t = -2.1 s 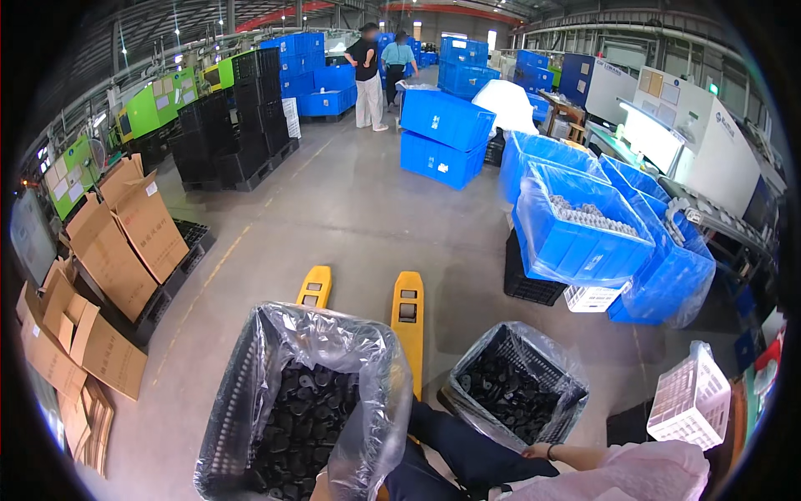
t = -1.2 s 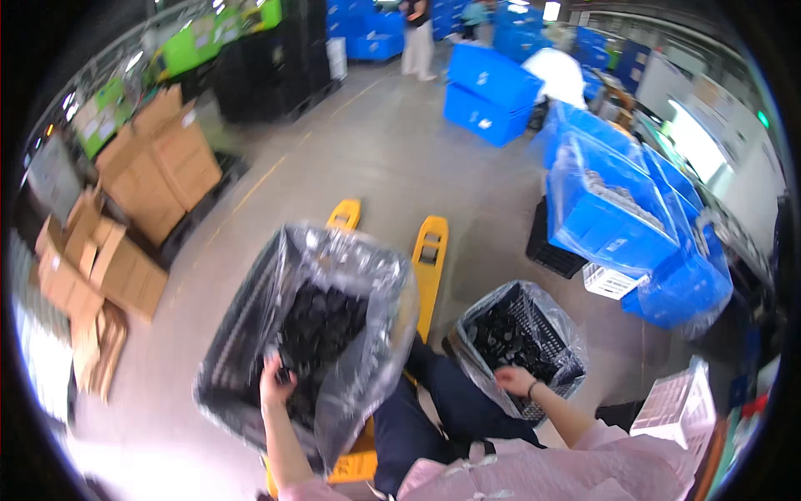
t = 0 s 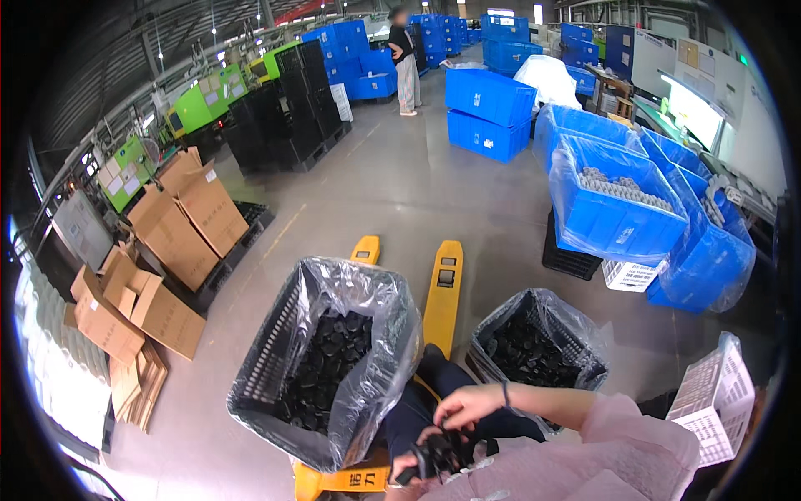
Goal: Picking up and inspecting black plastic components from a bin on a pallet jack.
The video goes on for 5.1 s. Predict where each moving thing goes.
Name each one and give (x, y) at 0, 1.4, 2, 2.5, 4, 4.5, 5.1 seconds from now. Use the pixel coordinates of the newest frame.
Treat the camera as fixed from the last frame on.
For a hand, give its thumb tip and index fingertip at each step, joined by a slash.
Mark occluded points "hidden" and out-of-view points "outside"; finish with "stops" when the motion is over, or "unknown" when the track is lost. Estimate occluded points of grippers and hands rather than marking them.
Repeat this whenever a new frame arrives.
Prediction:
bunch of black plastic components: (436, 455) (439, 457) (441, 413) (428, 392) (423, 415) (443, 413) (441, 412)
black plastic component: hidden hidden hidden (462, 373) (507, 337) hidden hidden
black plastic component: hidden hidden hidden hidden hidden (467, 400) (479, 357)
left hand: (403, 451)/(430, 424) (413, 432)/(442, 419) (414, 407)/(434, 397) (405, 388)/(421, 379) (402, 407)/(420, 399) (429, 399)/(444, 396) (426, 401)/(449, 395)
right hand: (445, 428)/(436, 427) (512, 313)/(513, 297) (465, 430)/(457, 398) (462, 381)/(455, 360) (509, 342)/(503, 329) (476, 397)/(457, 395) (495, 361)/(490, 344)

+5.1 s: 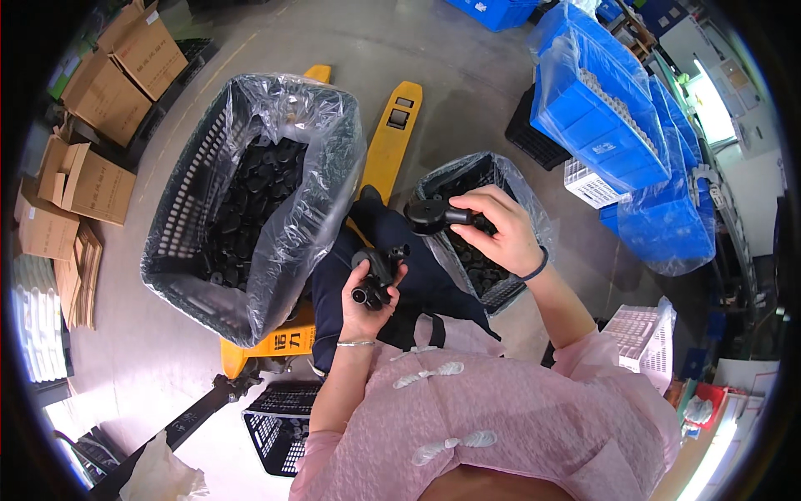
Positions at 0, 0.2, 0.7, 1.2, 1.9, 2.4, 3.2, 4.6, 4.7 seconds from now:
bunch of black plastic components: (377, 276) (376, 278) (403, 305) (411, 297) (400, 285) (409, 293) (402, 274) hidden hidden
black plastic component: hidden hidden hidden (403, 262) (471, 211) hidden hidden hidden hidden
left hand: (361, 260)/(389, 255) (361, 261)/(385, 255) (411, 286)/(417, 280) (413, 265)/(401, 249) (400, 270)/(395, 253) (412, 265)/(408, 243) (398, 274)/(405, 256) (288, 170)/(260, 171) (280, 170)/(257, 172)
right hand: (459, 227)/(458, 203) (472, 223)/(472, 202) (429, 295)/(395, 280) (409, 278)/(392, 240) (466, 227)/(459, 205) (434, 283)/(418, 238) (472, 242)/(466, 205) (392, 304)/(389, 260) (389, 303)/(384, 262)

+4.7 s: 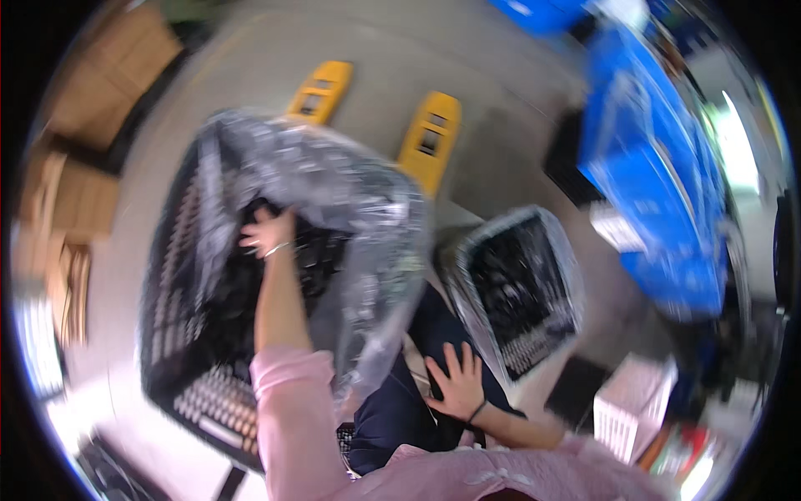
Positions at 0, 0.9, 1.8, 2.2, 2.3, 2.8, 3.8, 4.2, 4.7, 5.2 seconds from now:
bunch of black plastic components: hidden (208, 338) (426, 479) (458, 481) (459, 477) (455, 467) (458, 461) (459, 459) (460, 465) (459, 469)
black plastic component: hidden hidden (442, 450) (506, 411) (516, 414) (527, 391) hidden hidden hidden hidden
black plastic component: hidden hidden hidden hidden hidden hidden (513, 433) (529, 419) hidden hidden
black plastic component: hidden hidden hidden hidden hidden hidden hidden hidden (465, 449) (491, 438)
left hand: (289, 215)/(259, 214) (211, 336)/(208, 324) (408, 483)/(416, 445) (437, 492)/(445, 460) (437, 488)/(444, 457) (434, 470)/(441, 447) (444, 450)/(456, 420) (442, 448)/(454, 420) (446, 454)/(464, 418) (461, 455)/(466, 420)
right hand: (429, 400)/(427, 360) (412, 383)/(410, 350) (461, 448)/(439, 431) (525, 423)/(498, 400) (534, 422)/(499, 408) (540, 404)/(521, 383) (518, 436)/(516, 432) (532, 426)/(539, 414) (513, 419)/(516, 386) (507, 441)/(510, 425)

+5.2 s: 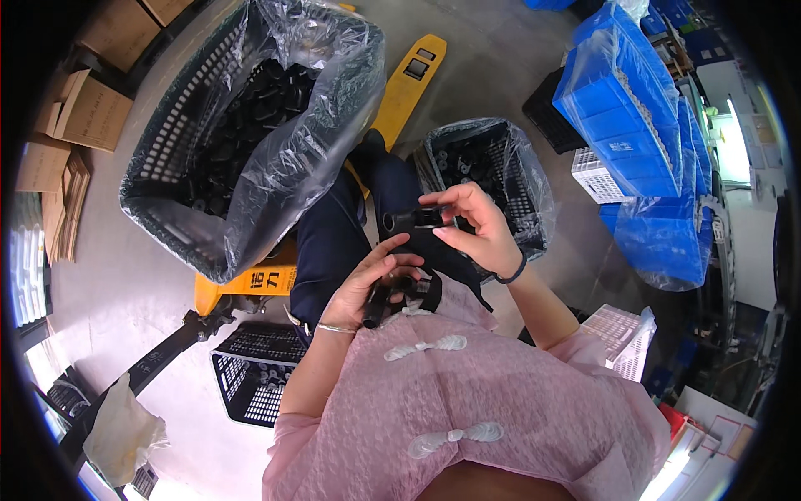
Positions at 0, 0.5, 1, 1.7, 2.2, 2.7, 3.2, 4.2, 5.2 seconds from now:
bunch of black plastic components: (393, 294) (375, 277) (366, 264) (412, 253) (438, 212) hidden hidden hidden hidden
bunch of black plastic components: hidden hidden hidden hidden hidden hidden hidden (219, 159) (355, 216)
left hand: (393, 256)/(406, 237) (363, 238)/(384, 220) (348, 235)/(368, 235) (408, 270)/(392, 218) (366, 257)/(342, 216) (235, 181)/(222, 161) (262, 209)/(256, 168) (206, 149)/(181, 144) (365, 228)/(354, 187)
right hand: (440, 230)/(441, 202) (452, 261)/(450, 208) (430, 241)/(423, 212) (439, 260)/(429, 218) (451, 221)/(448, 195) (435, 239)/(444, 194) (395, 241)/(400, 196) (370, 204)/(373, 156) (404, 216)/(398, 179)

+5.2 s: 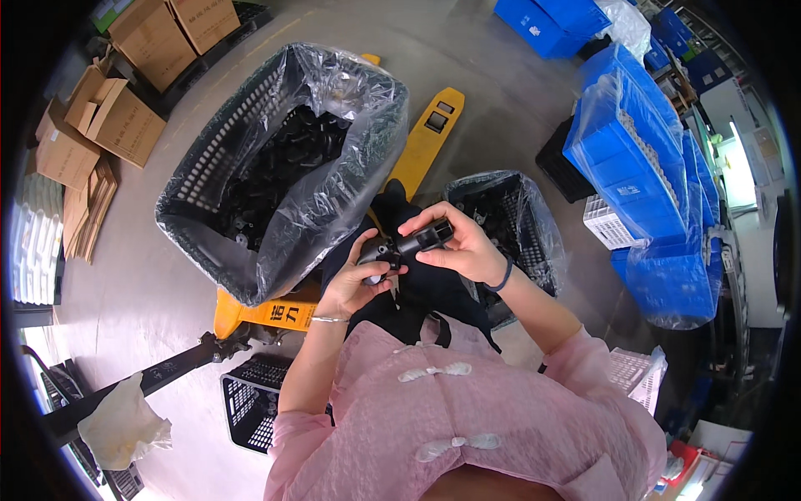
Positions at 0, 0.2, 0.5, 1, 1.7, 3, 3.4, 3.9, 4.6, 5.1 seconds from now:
bunch of black plastic components: (378, 258) (386, 261) (383, 264) (402, 279) (387, 254) (482, 198) (488, 201) hidden hidden hidden
black plastic component: (425, 237) (426, 242) (491, 220) hidden hidden hidden hidden hidden hidden hidden
left hand: (387, 268)/(379, 232) (395, 275)/(384, 234) (389, 287)/(383, 223) (399, 290)/(404, 242) (395, 248)/(397, 239) (380, 236)/(411, 248) (385, 239)/(411, 250) (268, 181)/(274, 176) (296, 206)/(301, 178) (282, 225)/(282, 213)
right hand: (423, 257)/(419, 225) (421, 263)/(418, 230) (484, 235)/(493, 205) (422, 274)/(412, 241) (460, 239)/(456, 211) (483, 213)/(479, 190) (485, 218)/(491, 193) (493, 258)/(509, 222) (395, 291)/(399, 260) (397, 288)/(400, 254)

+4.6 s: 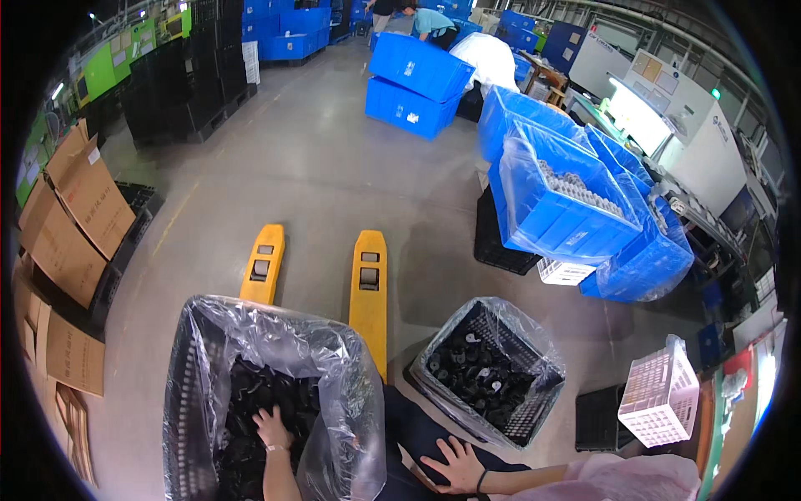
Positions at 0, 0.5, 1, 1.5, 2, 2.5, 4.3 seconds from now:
black plastic component: hidden hidden (300, 476) (431, 496) (461, 488) (502, 410) hidden
black plastic component: hidden hidden outside outside outside (418, 497) (472, 458)
left hand: (286, 437)/(274, 409) (284, 459)/(277, 447) (295, 477)/(278, 454) (399, 487)/(426, 478) (385, 483)/(411, 476) (375, 473)/(395, 468) outside
right hand: (434, 483)/(422, 460) (432, 476)/(418, 451) (400, 479)/(383, 445) (455, 500)/(429, 497) (468, 486)/(465, 480) (507, 417)/(507, 394) (478, 464)/(469, 447)

